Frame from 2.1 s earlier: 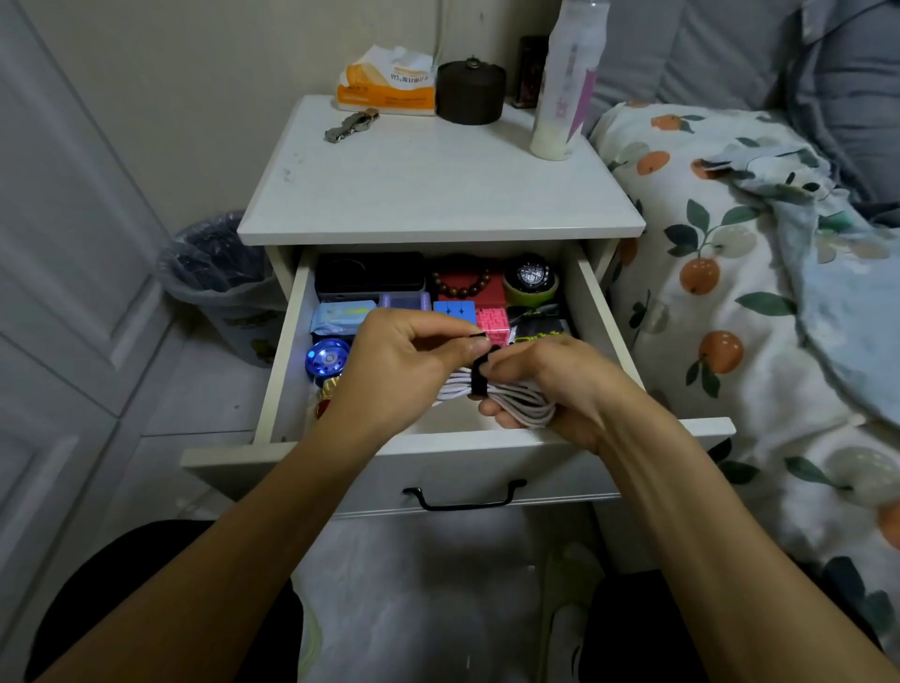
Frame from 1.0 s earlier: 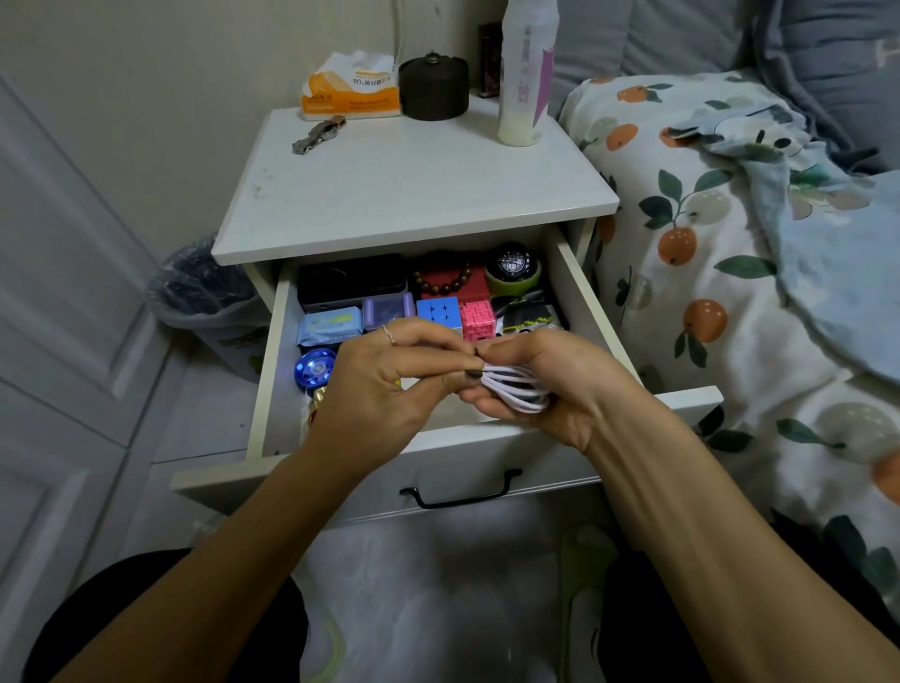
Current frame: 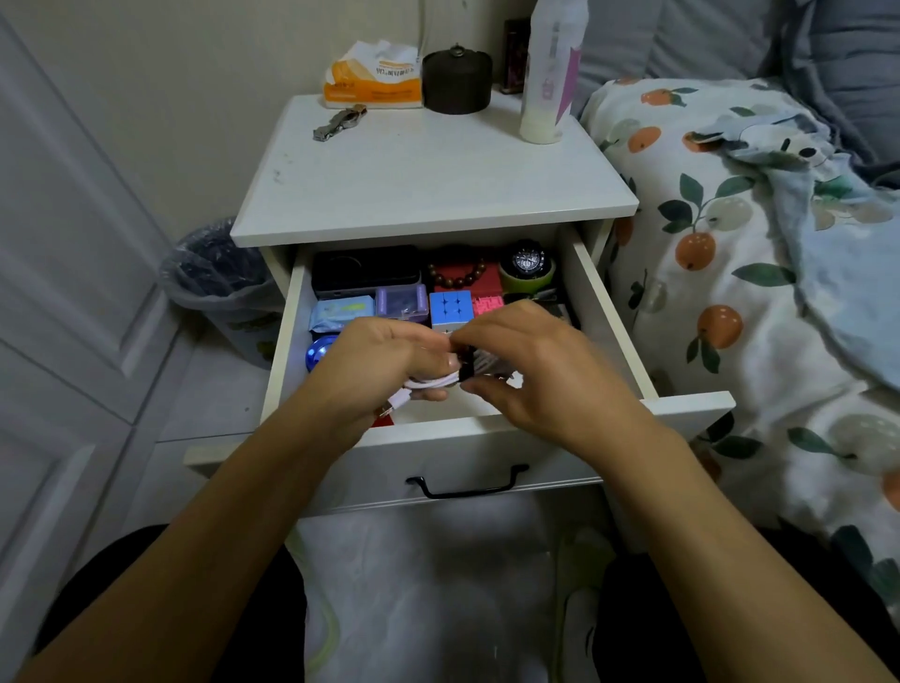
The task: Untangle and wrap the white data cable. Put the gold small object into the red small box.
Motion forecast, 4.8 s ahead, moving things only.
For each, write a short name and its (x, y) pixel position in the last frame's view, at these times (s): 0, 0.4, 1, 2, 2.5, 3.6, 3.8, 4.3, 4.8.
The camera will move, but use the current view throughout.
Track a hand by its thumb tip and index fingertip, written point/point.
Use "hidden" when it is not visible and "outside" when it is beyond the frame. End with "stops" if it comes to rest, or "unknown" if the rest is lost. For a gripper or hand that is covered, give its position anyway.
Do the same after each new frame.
coiled white data cable: (461, 372) (463, 364) (427, 375) (429, 364) (450, 369) (364, 388) (381, 379) stops
red pouch with gold drawstring: (381, 420) (381, 420) (381, 420) (357, 424) hidden (392, 448) (392, 447) (377, 417) (420, 345)
left hand: (447, 365)/(457, 349) (456, 381)/(459, 357) (429, 364)/(438, 357) (376, 389)/(378, 365) (367, 432)/(390, 444) (350, 430)/(361, 447) (349, 430)/(361, 448) (369, 391)/(376, 394) (392, 330)/(388, 328)
right hand: (470, 383)/(458, 342) (460, 376)/(453, 350) (443, 382)/(439, 350) (439, 358)/(445, 364) (462, 363)/(470, 366) (392, 387)/(402, 379) (411, 376)/(412, 362) (432, 390)/(418, 390) (446, 342)/(452, 349)

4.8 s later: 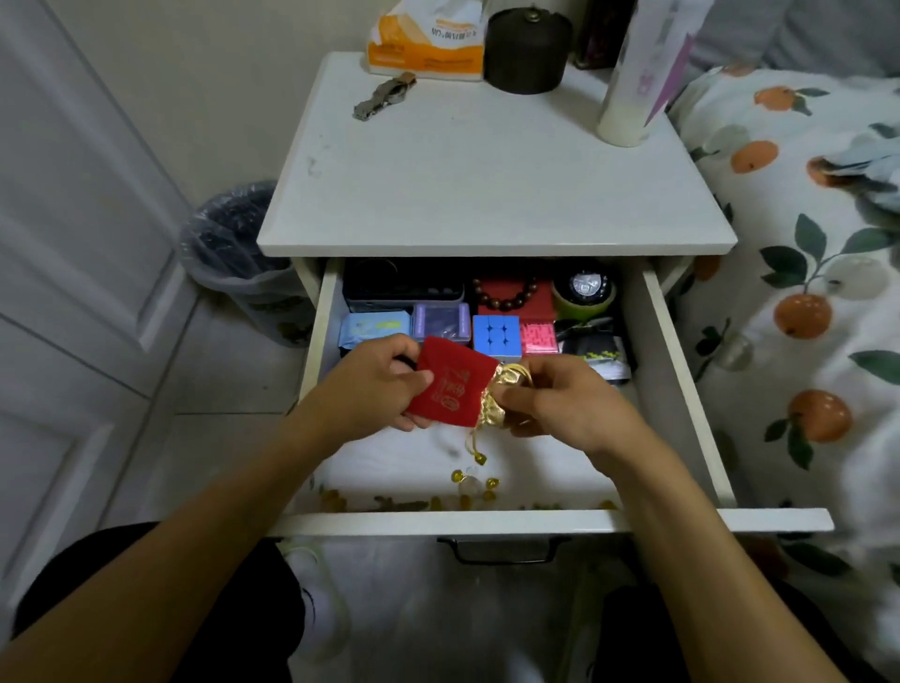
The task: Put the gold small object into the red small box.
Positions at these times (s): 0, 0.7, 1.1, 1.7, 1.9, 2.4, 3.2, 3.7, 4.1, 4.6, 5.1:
red pouch with gold drawstring: (461, 384) (467, 408) (454, 410) (471, 426) (470, 430) (484, 416) (513, 385) (524, 391) (524, 392) (513, 389) (491, 380)
left hand: (433, 371)/(428, 369) (455, 414)/(457, 416) (436, 425)/(433, 424) (400, 486)/(391, 498) (391, 488)/(385, 506) (408, 419)/(424, 425) (461, 286)/(454, 297) (473, 279)/(474, 296) (480, 294)/(472, 300) (455, 297)/(467, 292) (496, 369)/(476, 387)
right hand: (493, 391)/(498, 397) (480, 420)/(474, 420) (474, 406)/(472, 413) (494, 424)/(498, 428) (495, 432)/(496, 436) (513, 407)/(511, 415) (544, 369)/(558, 384) (559, 376)/(576, 383) (556, 379)/(572, 382) (546, 376)/(557, 383) (507, 374)/(518, 389)

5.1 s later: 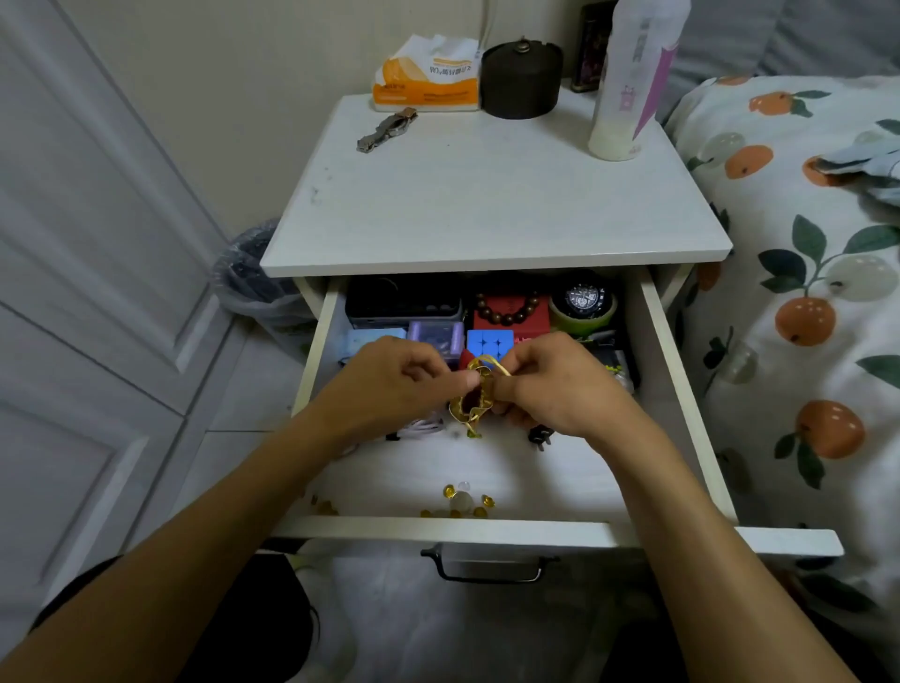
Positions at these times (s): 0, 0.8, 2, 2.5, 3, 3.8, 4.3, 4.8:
red pouch with gold drawstring: (472, 391) (525, 455) (461, 426) (501, 429) (418, 435) (361, 419) (358, 426) (364, 437)
handful of small gold pieces: (463, 504) (463, 504) (463, 504) (463, 504) (450, 517) (388, 502) stops
left hand: (473, 379)/(454, 397) (448, 484)/(474, 462) (439, 418)/(426, 431) (486, 424)/(461, 426) (409, 419)/(383, 417) (350, 405)/(334, 415) (348, 409)/(333, 418) (359, 421)/(342, 433)
right hand: (489, 385)/(500, 401) (543, 438)/(552, 447) (502, 436)/(507, 450) (561, 514)/(579, 517) (482, 513)/(482, 513) (363, 503)/(399, 497) (363, 509)/(383, 504) (393, 509)/(395, 517)

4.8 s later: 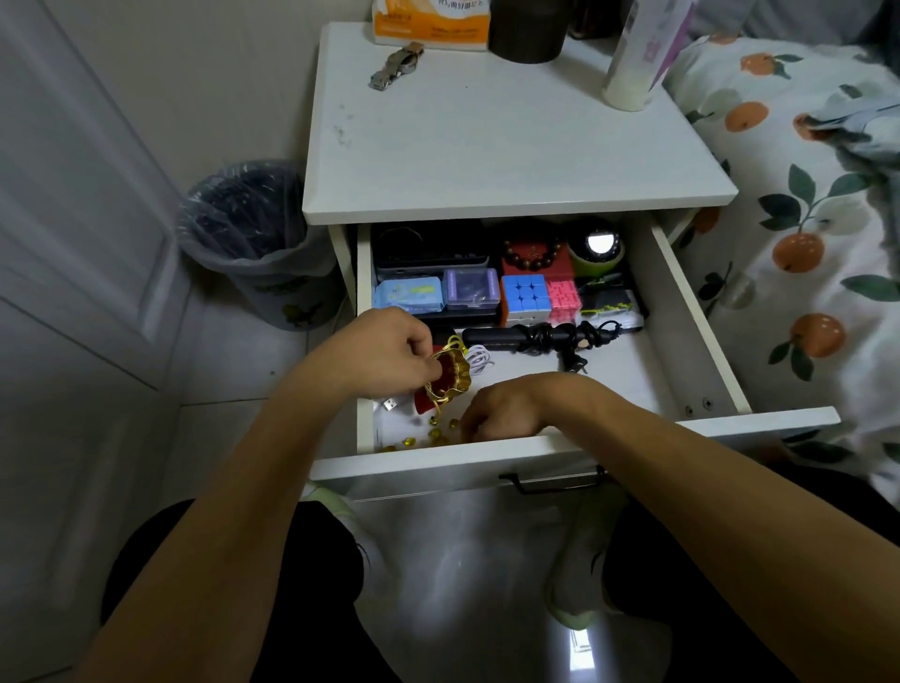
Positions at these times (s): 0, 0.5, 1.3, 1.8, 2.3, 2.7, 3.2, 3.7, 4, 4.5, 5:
red pouch with gold drawstring: (444, 377) (485, 382) (507, 399) (507, 401) (518, 404) (514, 382) (458, 353) (405, 364) (390, 362) (391, 362) (396, 371)
handful of small gold pieces: (447, 434) (497, 414) (590, 377) (576, 378) hidden hidden hidden hidden hidden hidden hidden
left hand: (436, 364)/(425, 376) (474, 370)/(462, 379) (516, 366)/(517, 387) (518, 365)/(518, 385) (522, 367)/(523, 387) (502, 358)/(503, 378) (440, 329)/(437, 352) (389, 341)/(385, 361) (368, 342)/(365, 364) (373, 342)/(371, 364) (377, 348)/(373, 370)
right hand: (467, 442)/(461, 451) (504, 423)/(516, 429) (554, 366)/(532, 359) (556, 364)/(529, 360) (566, 346)/(541, 358) (556, 364)/(540, 370) (498, 408)/(498, 408) (399, 437)/(404, 439) (404, 430)/(400, 435) (391, 442)/(389, 440) (402, 449)/(417, 464)

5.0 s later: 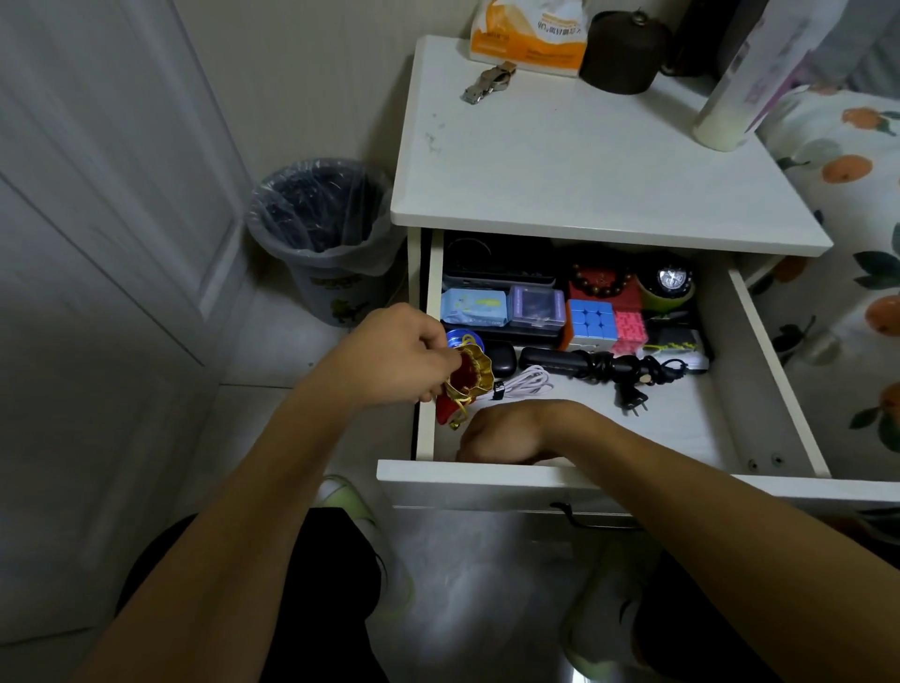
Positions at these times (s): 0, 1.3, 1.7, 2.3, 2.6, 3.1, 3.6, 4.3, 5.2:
red pouch with gold drawstring: (463, 380) (571, 423) (561, 433) (567, 438) (577, 436) (543, 393) (473, 370) (455, 365) (469, 360)
left hand: (447, 354)/(440, 375) (581, 381)/(577, 403) (573, 384)/(574, 405) (580, 392)/(573, 412) (574, 397)/(573, 419) (536, 356)/(539, 382) (466, 326)/(468, 351) (436, 326)/(437, 353) (456, 324)/(454, 350)
right hand: (455, 460)/(467, 478) (635, 363)/(614, 375) (622, 375)/(597, 375) (621, 367)/(592, 399) (628, 358)/(596, 392) (605, 388)/(586, 395) (489, 445)/(468, 426) (472, 449)/(437, 427) (455, 454)/(432, 461)

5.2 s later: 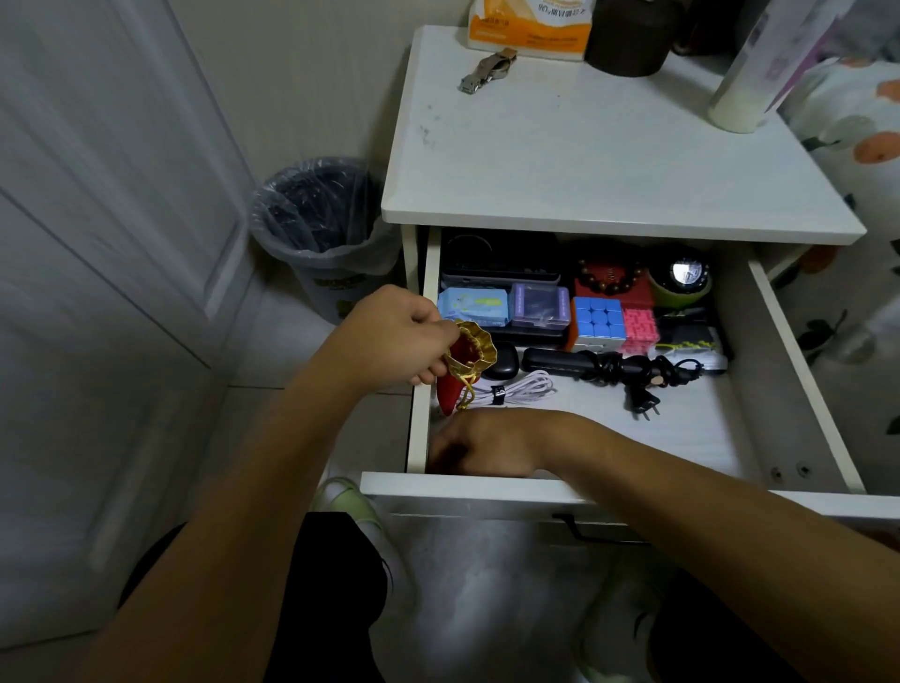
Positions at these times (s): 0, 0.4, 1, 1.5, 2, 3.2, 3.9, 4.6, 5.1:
red pouch with gold drawstring: (463, 363) (472, 363) (479, 368) (471, 363) (479, 367) (486, 377) (490, 384) (507, 434) (527, 401)
left hand: (449, 326)/(446, 353) (458, 328)/(458, 355) (461, 334)/(455, 358) (460, 334)/(453, 360) (465, 336)/(461, 361) (472, 341)/(468, 369) (478, 350)/(477, 375) (514, 383)/(508, 405) (513, 369)/(505, 390)
right hand: (450, 462)/(427, 469) (460, 466)/(444, 465) (459, 464)/(446, 465) (439, 465)/(433, 465) (439, 467)/(438, 468) (475, 467)/(471, 473) (508, 457)/(493, 457) (557, 379)/(541, 381) (574, 410)/(559, 419)

